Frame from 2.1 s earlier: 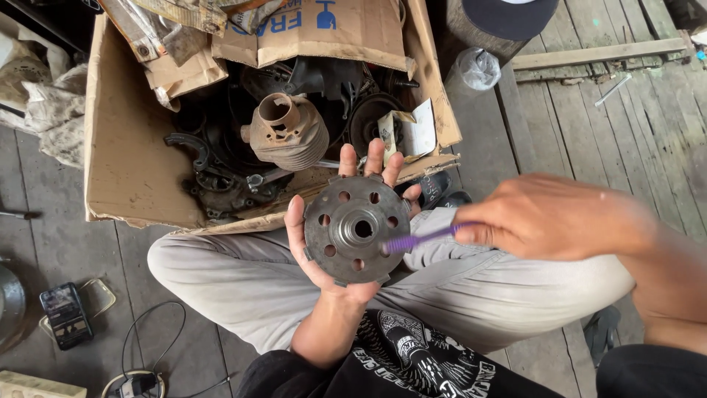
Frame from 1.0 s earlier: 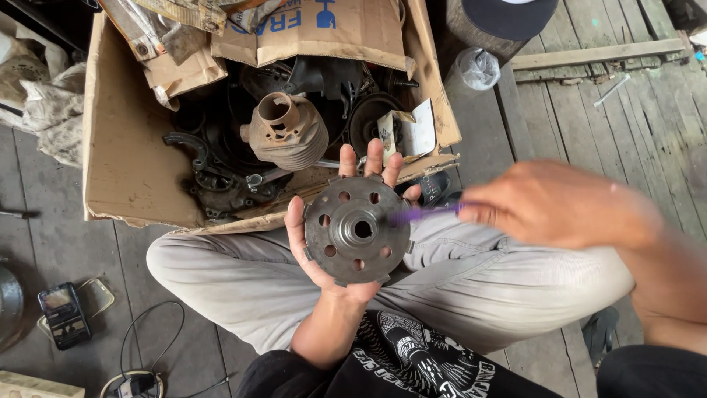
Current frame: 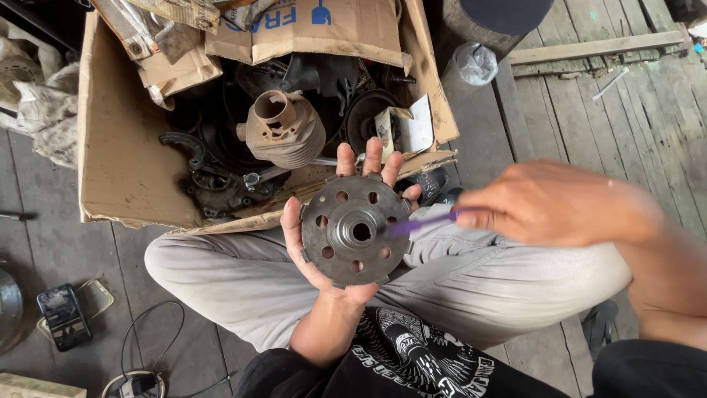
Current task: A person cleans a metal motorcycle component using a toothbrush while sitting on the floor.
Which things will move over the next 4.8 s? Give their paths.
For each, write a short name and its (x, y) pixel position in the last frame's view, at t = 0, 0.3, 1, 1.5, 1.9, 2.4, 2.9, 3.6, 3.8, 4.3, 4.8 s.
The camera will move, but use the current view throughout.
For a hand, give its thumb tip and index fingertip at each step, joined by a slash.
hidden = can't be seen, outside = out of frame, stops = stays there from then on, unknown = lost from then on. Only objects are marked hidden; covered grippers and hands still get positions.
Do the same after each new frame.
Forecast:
purple toothbrush: (446, 218) (446, 222) (447, 197) (446, 209) (447, 202) (449, 206) (444, 234) (447, 216) (444, 233) (449, 200) (449, 207)
right hand: (467, 219)/(484, 231) (468, 221)/(484, 235) (465, 198)/(490, 214) (467, 206)/(483, 227) (466, 203)/(492, 224) (470, 204)/(492, 225) (466, 239)/(476, 247) (470, 211)/(485, 230) (466, 238)/(474, 245) (468, 202)/(496, 222) (469, 206)/(493, 229)

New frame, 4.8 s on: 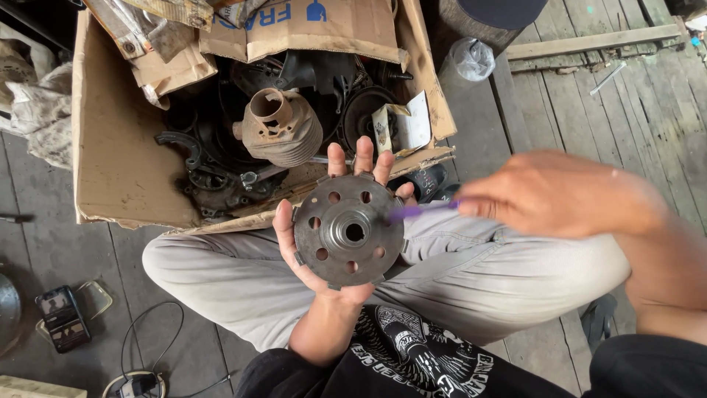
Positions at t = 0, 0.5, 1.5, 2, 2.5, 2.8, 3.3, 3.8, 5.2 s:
purple toothbrush: (446, 206) (442, 233) (449, 197) (442, 226) (440, 224) (441, 224) (446, 195) (442, 222) (439, 224)
right hand: (466, 204)/(490, 227) (463, 237)/(487, 248) (467, 199)/(479, 213) (462, 232)/(470, 240) (462, 228)/(462, 235) (462, 229)/(459, 233) (466, 198)/(475, 207) (465, 223)/(463, 228) (462, 228)/(457, 232)

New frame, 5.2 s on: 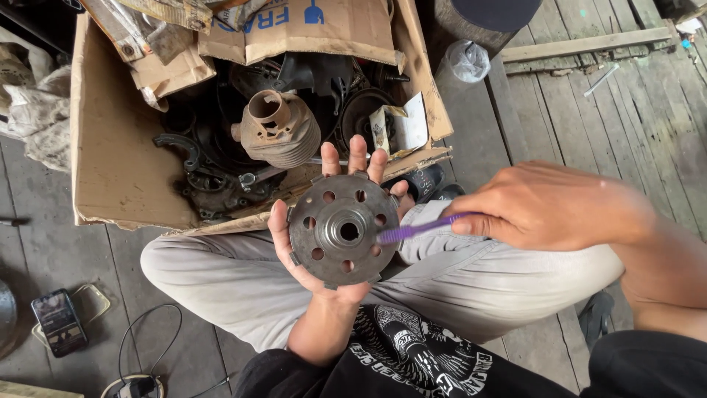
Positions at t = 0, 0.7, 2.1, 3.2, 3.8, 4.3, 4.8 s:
purple toothbrush: (437, 223) (442, 216) (440, 225) (453, 194) (451, 194) (447, 229) (443, 209)
right hand: (461, 228)/(455, 232) (465, 215)/(458, 218) (460, 232)/(464, 235) (472, 197)/(468, 199) (470, 194)/(495, 209) (467, 236)/(484, 240) (467, 209)/(475, 218)

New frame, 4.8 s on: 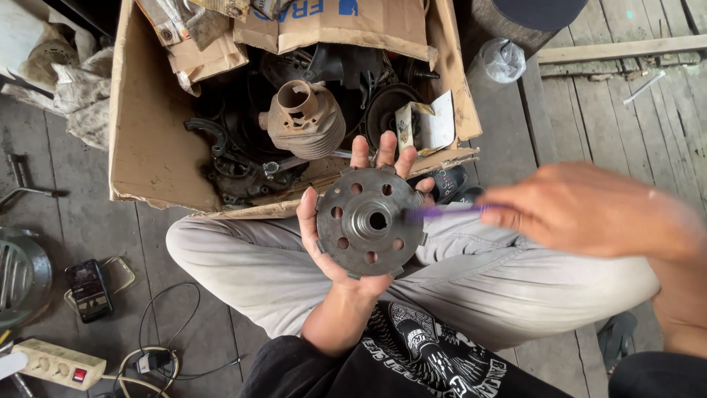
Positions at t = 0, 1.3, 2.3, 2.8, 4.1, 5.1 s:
round metal clutch plate with holes: (369, 222) (408, 220) (439, 220) (429, 205) (424, 215) (382, 208)
purple toothbrush: (466, 209) (418, 206) (453, 170) (491, 104) (449, 161) (473, 181)
left hand: (311, 191)/(362, 138) (368, 179)/(418, 154) (356, 184)/(429, 145) (354, 181)/(408, 150) (385, 174)/(422, 164) (344, 179)/(367, 145)
right hand: (491, 210)/(498, 221) (436, 234)/(417, 206) (489, 217)/(450, 189) (505, 152)/(470, 153) (460, 208)/(446, 172) (504, 183)/(506, 194)

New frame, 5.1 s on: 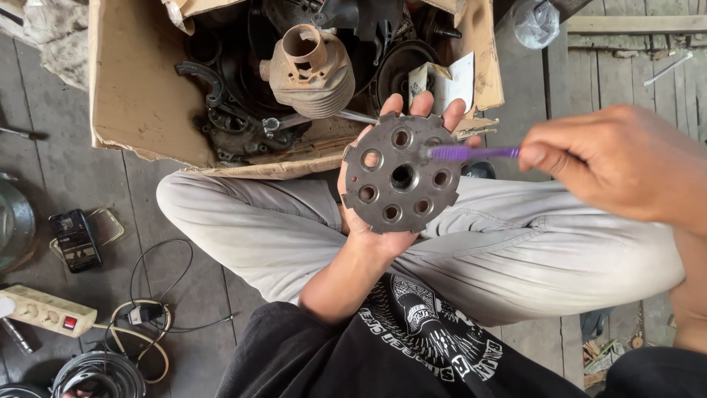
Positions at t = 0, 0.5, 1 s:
purple toothbrush: (497, 153) (486, 188) (501, 177)
left hand: (361, 138)/(390, 101) (343, 151)/(375, 107) (341, 145)/(367, 109)
right hand: (532, 156)/(531, 169) (520, 180)/(524, 198) (532, 179)/(544, 199)

